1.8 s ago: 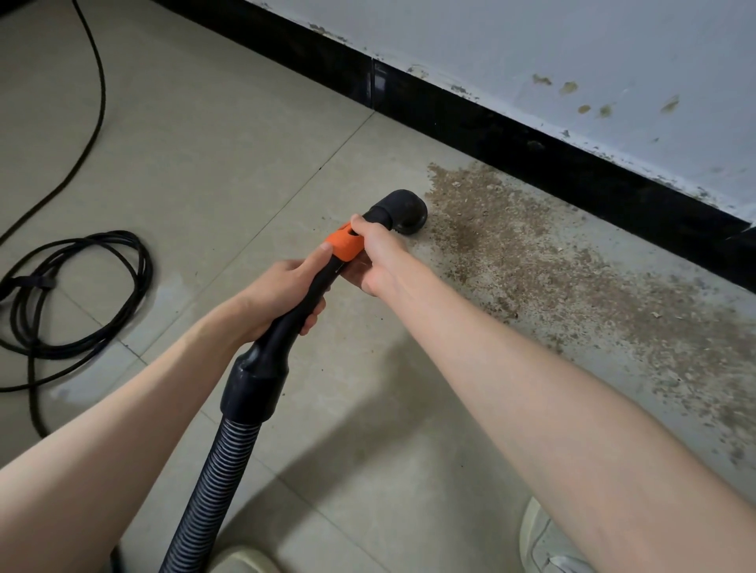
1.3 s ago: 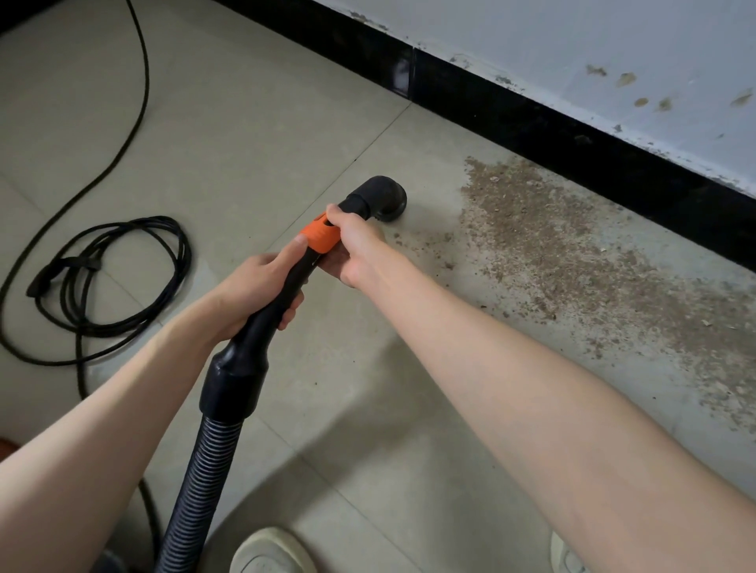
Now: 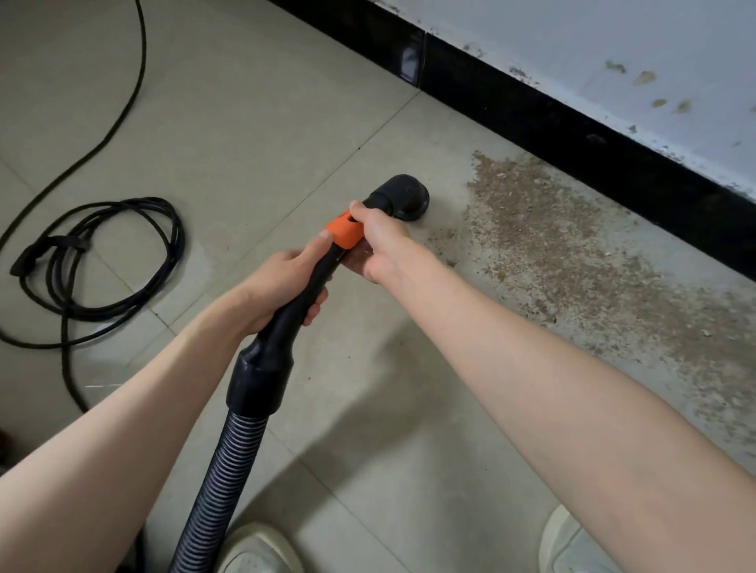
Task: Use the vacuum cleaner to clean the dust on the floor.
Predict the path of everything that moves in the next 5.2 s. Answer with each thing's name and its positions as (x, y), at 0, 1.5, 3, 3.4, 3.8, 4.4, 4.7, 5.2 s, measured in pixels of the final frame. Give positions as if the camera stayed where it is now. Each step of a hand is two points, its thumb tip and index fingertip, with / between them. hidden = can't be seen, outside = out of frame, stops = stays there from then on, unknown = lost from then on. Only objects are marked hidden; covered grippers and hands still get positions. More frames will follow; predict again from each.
black vacuum hose handle with orange slider and brush nozzle: (281, 330) (278, 224) (441, 401) (489, 401) (511, 401) (419, 517) (422, 563) (429, 534)
left hand: (332, 230)/(328, 277) (260, 94)/(287, 154) (399, 289)/(397, 328) (454, 294)/(450, 324) (476, 291)/(472, 321) (329, 400)/(343, 414) (326, 462)/(337, 477) (350, 427)/(357, 441)
right hand: (343, 209)/(347, 221) (258, 250)/(282, 264) (463, 452)/(489, 464) (507, 451)/(531, 468) (527, 451)/(544, 467) outside outside outside

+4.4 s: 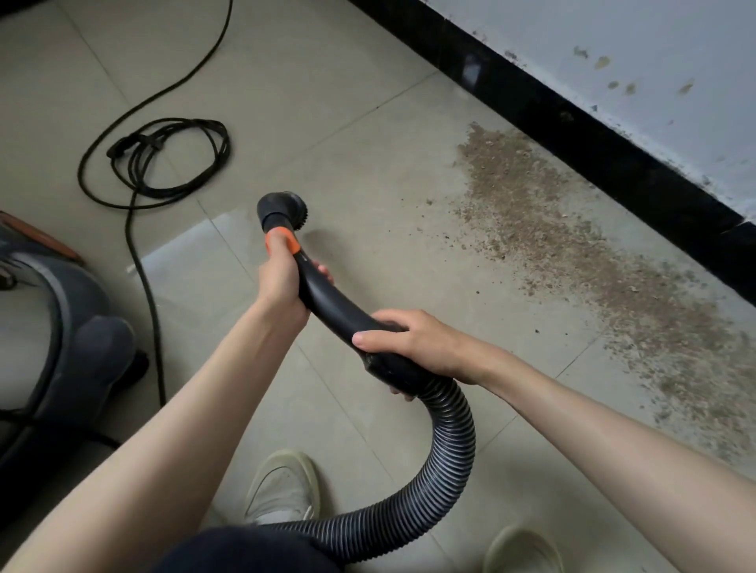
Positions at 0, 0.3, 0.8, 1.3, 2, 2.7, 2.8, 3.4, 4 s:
black vacuum hose handle with orange slider and brush nozzle: (340, 314) (335, 341) (345, 327) (396, 350) (410, 286) (431, 335) (431, 347) (458, 359) (452, 264)
left hand: (299, 236)/(307, 251) (289, 277)/(294, 291) (310, 261)/(314, 274) (368, 272)/(377, 292) (401, 215)/(401, 236) (420, 247)/(421, 278) (421, 257)/(423, 288) (454, 267)/(455, 298) (450, 187)/(449, 221)
right hand: (348, 338)/(361, 349) (345, 360)/(370, 372) (350, 343)/(376, 359) (401, 373)/(425, 396) (402, 298)/(428, 329) (427, 356)/(455, 388) (428, 368)/(457, 400) (455, 381)/(477, 418) (446, 271)/(460, 302)

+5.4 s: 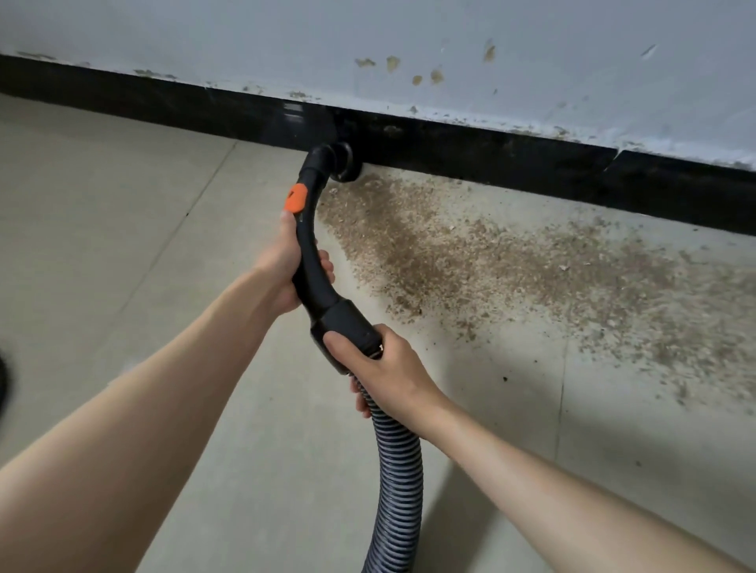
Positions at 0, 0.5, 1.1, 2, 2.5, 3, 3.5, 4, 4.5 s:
black vacuum hose handle with orange slider and brush nozzle: (319, 292) (382, 322) (462, 350) (301, 312) (239, 311) (269, 315) (342, 331) (416, 328) (475, 341)
left hand: (295, 207)/(316, 245) (361, 227)/(384, 270) (451, 245)/(463, 292) (280, 209)/(307, 254) (237, 221)/(246, 266) (280, 220)/(282, 266) (353, 227)/(357, 277) (429, 224)/(429, 277) (491, 233)/(489, 282)
right hand: (323, 335)/(349, 349) (388, 373)/(409, 390) (472, 411)/(490, 430) (302, 371)/(339, 383) (231, 363)/(270, 379) (259, 371)/(292, 390) (337, 389)/(356, 414) (413, 387)/(428, 417) (470, 399)/(484, 431)

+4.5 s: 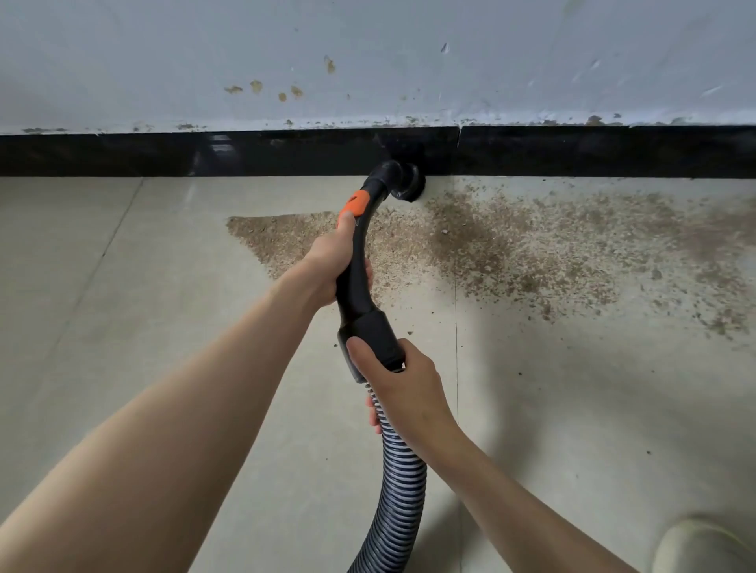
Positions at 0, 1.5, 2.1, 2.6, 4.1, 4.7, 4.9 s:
black vacuum hose handle with orange slider and brush nozzle: (354, 299) (168, 350) (212, 356) (255, 354) (332, 304) (451, 323) (456, 318)
left hand: (356, 211)/(365, 251) (161, 265)/(180, 302) (208, 261)/(226, 302) (250, 252)/(269, 293) (294, 225)/(322, 259) (430, 230)/(434, 264) (442, 224)/(443, 262)
right hand: (348, 342)/(369, 367) (153, 403)/(198, 413) (199, 411)/(236, 425) (244, 406)/(274, 425) (340, 342)/(366, 359) (454, 365)/(474, 389) (457, 361)/(477, 386)

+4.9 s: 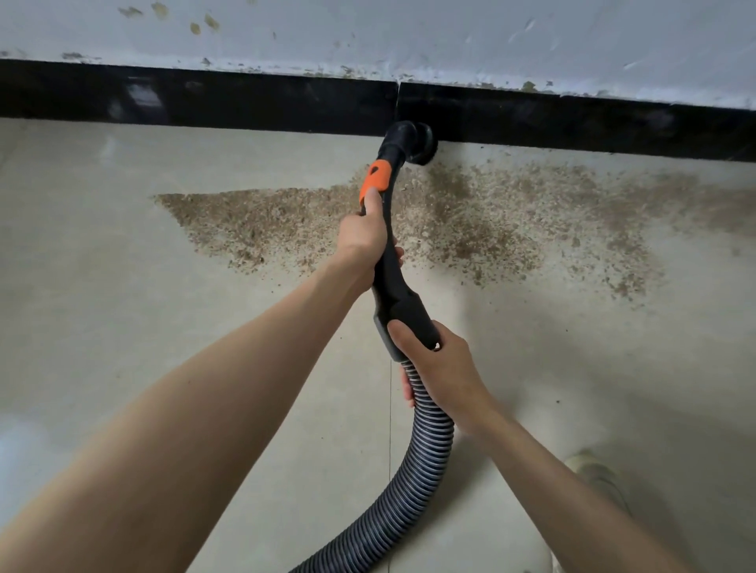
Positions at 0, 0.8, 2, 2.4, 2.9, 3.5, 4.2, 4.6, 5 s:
black vacuum hose handle with orange slider and brush nozzle: (389, 282) (94, 321) (148, 340) (179, 342) (226, 347) (270, 343) (336, 331) (385, 302) (439, 293)
left hand: (376, 185)/(379, 227) (24, 226)/(83, 266) (100, 229)/(143, 284) (139, 230)/(175, 283) (188, 240)/(216, 282) (239, 233)/(259, 277) (313, 227)/(322, 268) (367, 203)/(370, 245) (428, 197)/(422, 240)
right hand: (387, 325)/(406, 349) (84, 378)/(168, 374) (151, 396)/(215, 414) (189, 397)/(242, 417) (236, 406)/(281, 426) (282, 399)/(317, 426) (350, 382)/(377, 413) (397, 349)/(420, 383) (454, 337)/(469, 370)

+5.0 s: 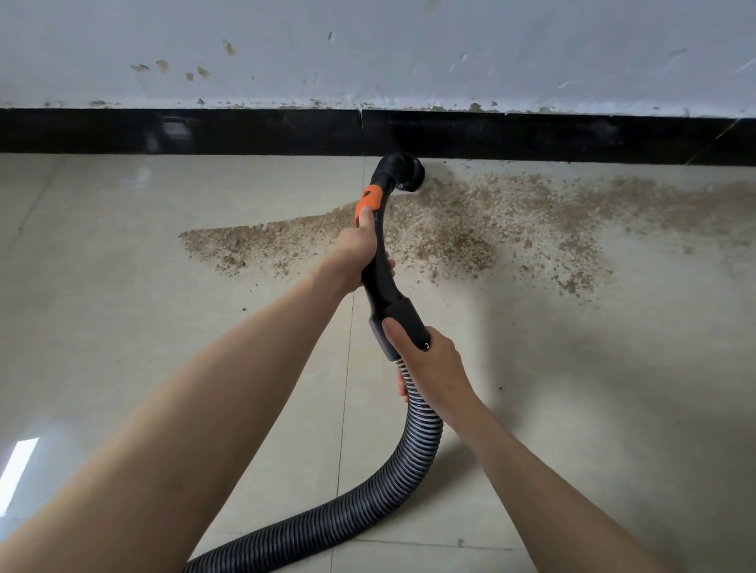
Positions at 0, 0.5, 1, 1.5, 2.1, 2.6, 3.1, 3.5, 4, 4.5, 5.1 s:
black vacuum hose handle with orange slider and brush nozzle: (380, 287) (369, 270) (202, 286) (83, 342) (128, 348) (129, 337) (156, 338) (178, 327) (202, 324) (247, 314) (319, 303)
left hand: (371, 205)/(376, 243) (352, 184)/(371, 223) (174, 199)/(201, 234) (45, 256)/(92, 296) (102, 263)/(140, 309) (109, 253)/(142, 308) (134, 256)/(164, 313) (163, 248)/(187, 305) (186, 246)/(210, 303) (235, 236)/(253, 291) (303, 222)/(321, 278)
right hand: (384, 321)/(403, 352) (375, 306)/(397, 330) (196, 309)/(224, 325) (67, 360)/(120, 373) (103, 360)/(154, 383) (107, 349)/(155, 372) (137, 354)/(187, 369) (162, 348)/(207, 361) (187, 346)/(228, 359) (234, 336)/(274, 354) (313, 319)/(347, 347)

